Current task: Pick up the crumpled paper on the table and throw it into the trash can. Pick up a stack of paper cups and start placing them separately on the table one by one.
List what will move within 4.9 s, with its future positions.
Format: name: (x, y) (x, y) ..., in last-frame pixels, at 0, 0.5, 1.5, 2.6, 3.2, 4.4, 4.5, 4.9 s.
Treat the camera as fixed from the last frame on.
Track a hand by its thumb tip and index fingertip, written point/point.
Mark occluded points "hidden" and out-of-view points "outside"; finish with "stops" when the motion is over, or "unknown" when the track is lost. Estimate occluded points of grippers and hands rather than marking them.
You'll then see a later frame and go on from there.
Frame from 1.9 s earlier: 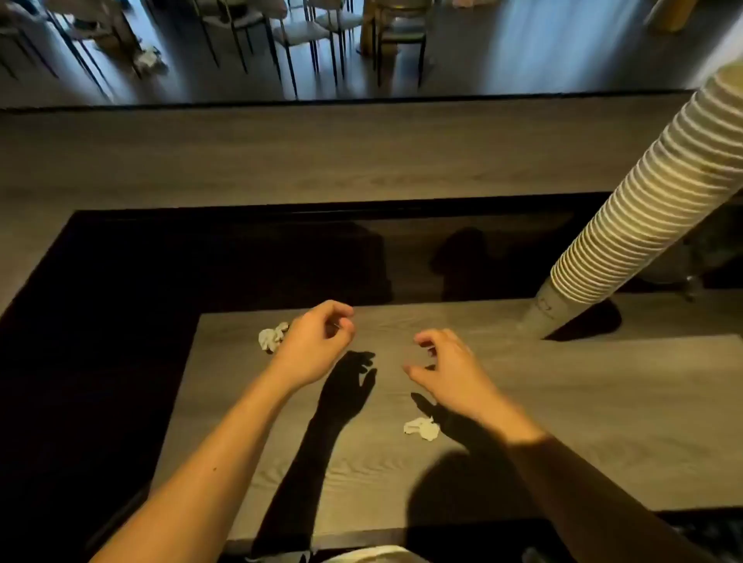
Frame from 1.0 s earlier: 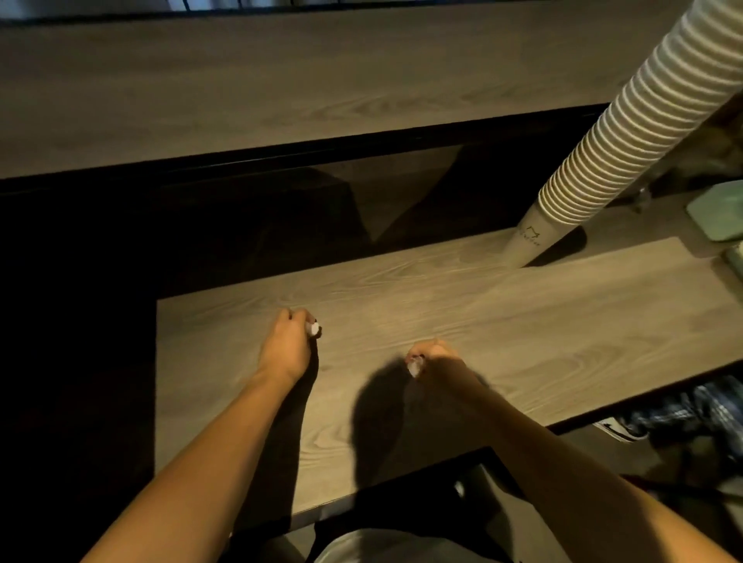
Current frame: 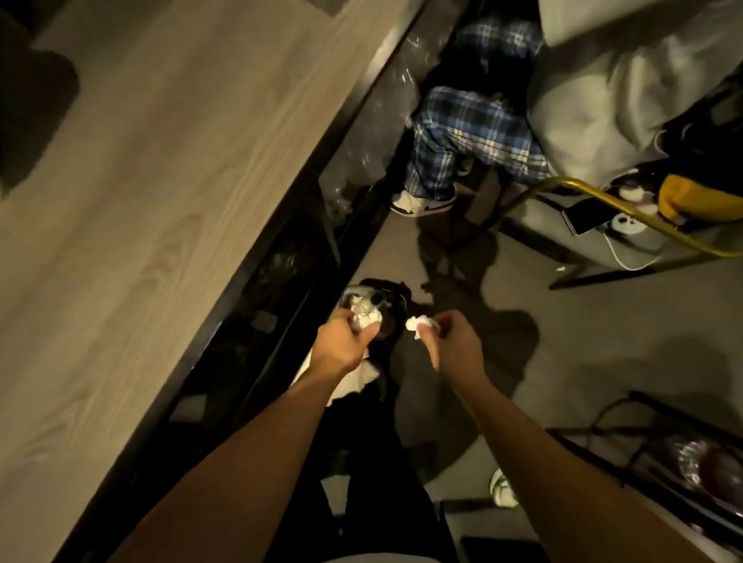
left hand: (376, 324)/(353, 318) (365, 300)/(363, 295) unknown
right hand: (420, 322)/(430, 329) (401, 315)/(406, 309) outside unknown

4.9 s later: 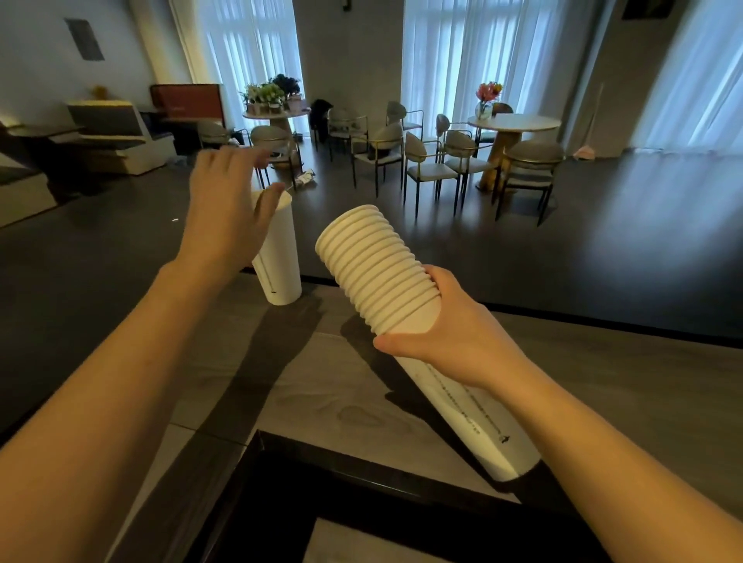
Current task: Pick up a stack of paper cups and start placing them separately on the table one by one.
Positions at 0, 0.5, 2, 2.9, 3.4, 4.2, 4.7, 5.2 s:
stack of white paper cups: (423, 339) (468, 365) (582, 403) (590, 389) (701, 426) (738, 416) outside outside
white paper cup: hidden (338, 226) (329, 250) stops
white paper cup: hidden hidden (409, 206) (405, 260) stops
white paper cup: hidden hidden hidden hidden (503, 217) (482, 274) (480, 262) (480, 262)
white paper cup: hidden hidden hidden hidden hidden hidden (675, 279) (611, 298)
left hand: (281, 186)/(270, 156) (313, 203)/(313, 197) (396, 166)/(382, 157) (473, 188)/(476, 199) (514, 178)/(491, 161) (540, 230)/(531, 185) (682, 274)/(662, 263) (626, 272)/(619, 265)
right hand: (377, 344)/(414, 263) (421, 378)/(446, 276) (510, 390)/(542, 291) (519, 379)/(552, 288) (609, 403)/(639, 301) (641, 394)/(678, 290) (694, 434)/(726, 307) outside

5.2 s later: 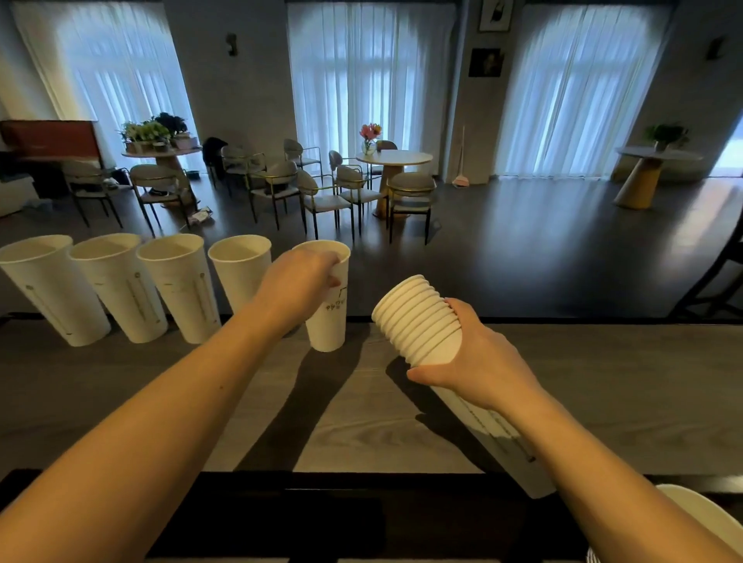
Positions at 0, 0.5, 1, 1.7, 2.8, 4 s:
stack of white paper cups: (459, 381) (457, 377) (480, 371) (515, 367) (606, 377) (651, 369)
white paper cup: hidden hidden (406, 271) (396, 292) (392, 286) (392, 286)
left hand: (335, 277)/(333, 272) (339, 268)/(336, 237) (412, 266)/(413, 263) (406, 270)/(408, 258) (484, 264)/(485, 259) (569, 232)/(558, 221)
right hand: (408, 373)/(440, 296) (404, 368)/(437, 291) (427, 369)/(457, 282) (462, 356)/(494, 283) (545, 356)/(581, 285) (586, 357)/(620, 273)

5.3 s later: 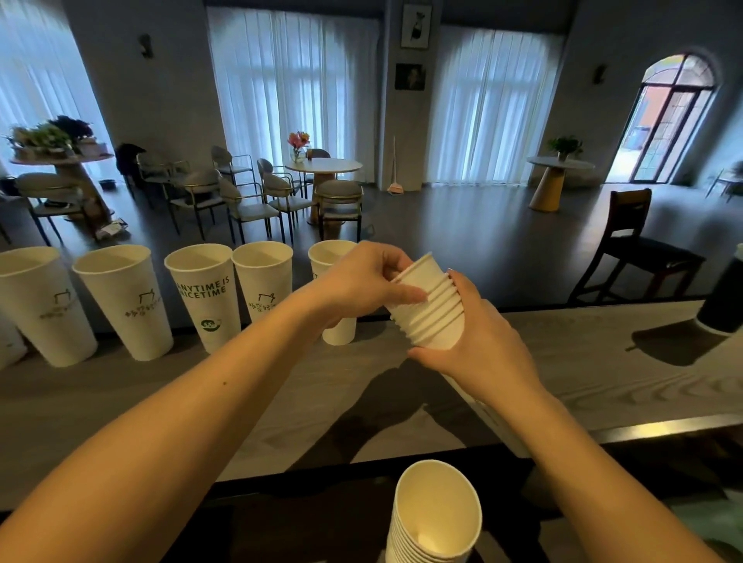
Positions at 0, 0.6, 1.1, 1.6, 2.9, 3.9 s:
stack of white paper cups: (467, 366) (502, 388) (499, 383) (544, 413) (348, 373) outside
white paper cup: (419, 282) (396, 295) stops
white paper cup: hidden hidden hidden (482, 273) (408, 292) hidden
left hand: (424, 291)/(424, 282) (407, 278)/(410, 262) (469, 271)/(464, 283) (478, 241)/(471, 230) (299, 289)/(310, 309) outside
right hand: (411, 352)/(451, 270) (447, 360)/(485, 301) (440, 352)/(481, 292) (479, 373)/(528, 310) (271, 360)/(319, 275) outside

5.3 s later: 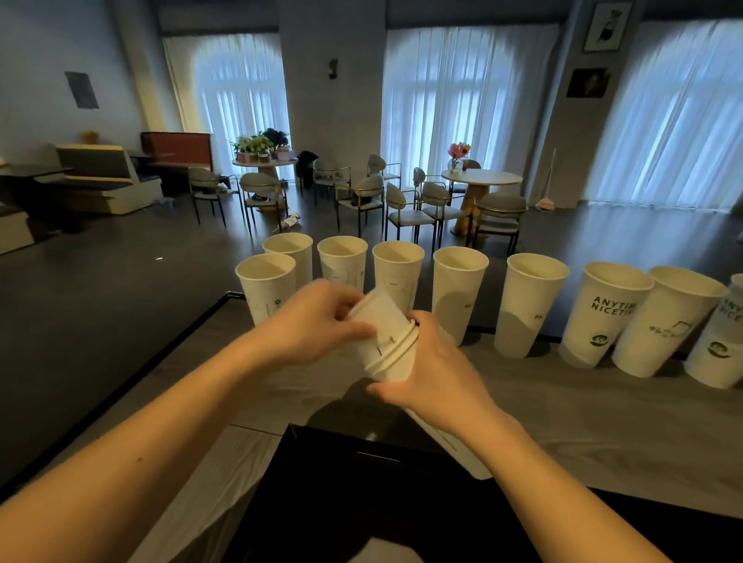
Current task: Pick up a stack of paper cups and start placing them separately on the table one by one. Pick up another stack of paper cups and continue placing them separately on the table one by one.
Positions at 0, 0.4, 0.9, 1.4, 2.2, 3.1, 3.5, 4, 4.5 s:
stack of white paper cups: (432, 400) (458, 385) (447, 377) (496, 399) hidden hidden hidden hidden hidden
white paper cup: (380, 324) (341, 315) (329, 309) stops
white paper cup: hidden hidden hidden (425, 301) (403, 321) (402, 319) (388, 320) (380, 318) (380, 318)
white paper cup: hidden hidden hidden hidden (481, 345) (457, 329) (457, 328) (467, 332) (467, 332)
left hand: (373, 323)/(381, 310) (345, 300)/(347, 297) (415, 301)/(422, 303) (417, 284)/(421, 273) (408, 311)/(418, 296) (405, 299)/(402, 258) (391, 319)/(408, 280) (525, 358)/(523, 325) outside
right hand: (368, 388)/(403, 316) (396, 354)/(446, 298) (382, 347)/(424, 297) (425, 371)/(469, 303) (452, 316)/(509, 283) (434, 307)/(492, 274) (431, 309)/(496, 275) (527, 369)/(558, 327) outside

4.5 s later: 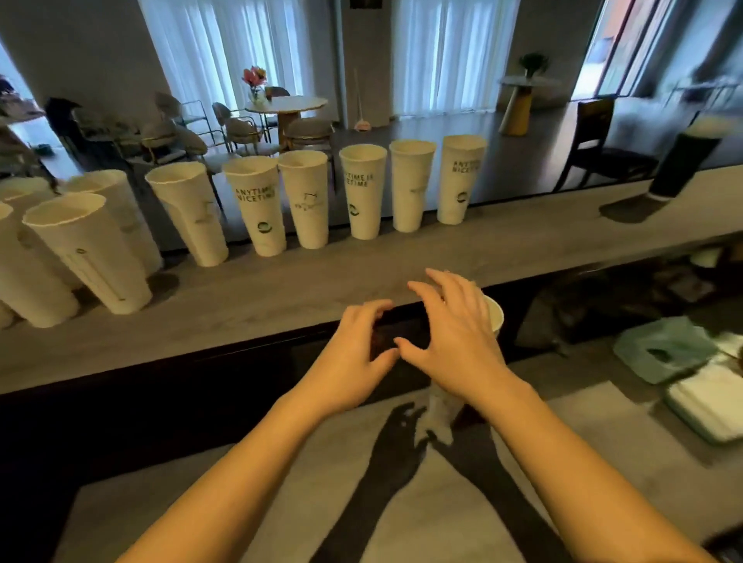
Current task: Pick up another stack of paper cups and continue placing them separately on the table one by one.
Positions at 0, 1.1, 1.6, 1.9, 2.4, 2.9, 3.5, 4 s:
stack of white paper cups: (462, 366) (382, 342) (318, 324) (338, 316) (330, 307) (343, 308) (399, 309) (385, 307)
white paper cup: hidden hidden (219, 223) (150, 175) (180, 241) (170, 225) stops
left hand: (405, 348)/(401, 298) (321, 240)/(324, 252) (218, 243)/(226, 259) (102, 143)/(95, 142) (191, 232)/(186, 215) (263, 210)/(282, 222) (260, 204)/(262, 199) (278, 187)/(272, 161)
right hand: (398, 339)/(415, 278) (325, 301)/(348, 214) (221, 292)/(224, 198) (251, 276)/(274, 206) (247, 266)/(273, 198) (252, 269)/(271, 211) (323, 266)/(352, 202) (313, 259)/(344, 197)

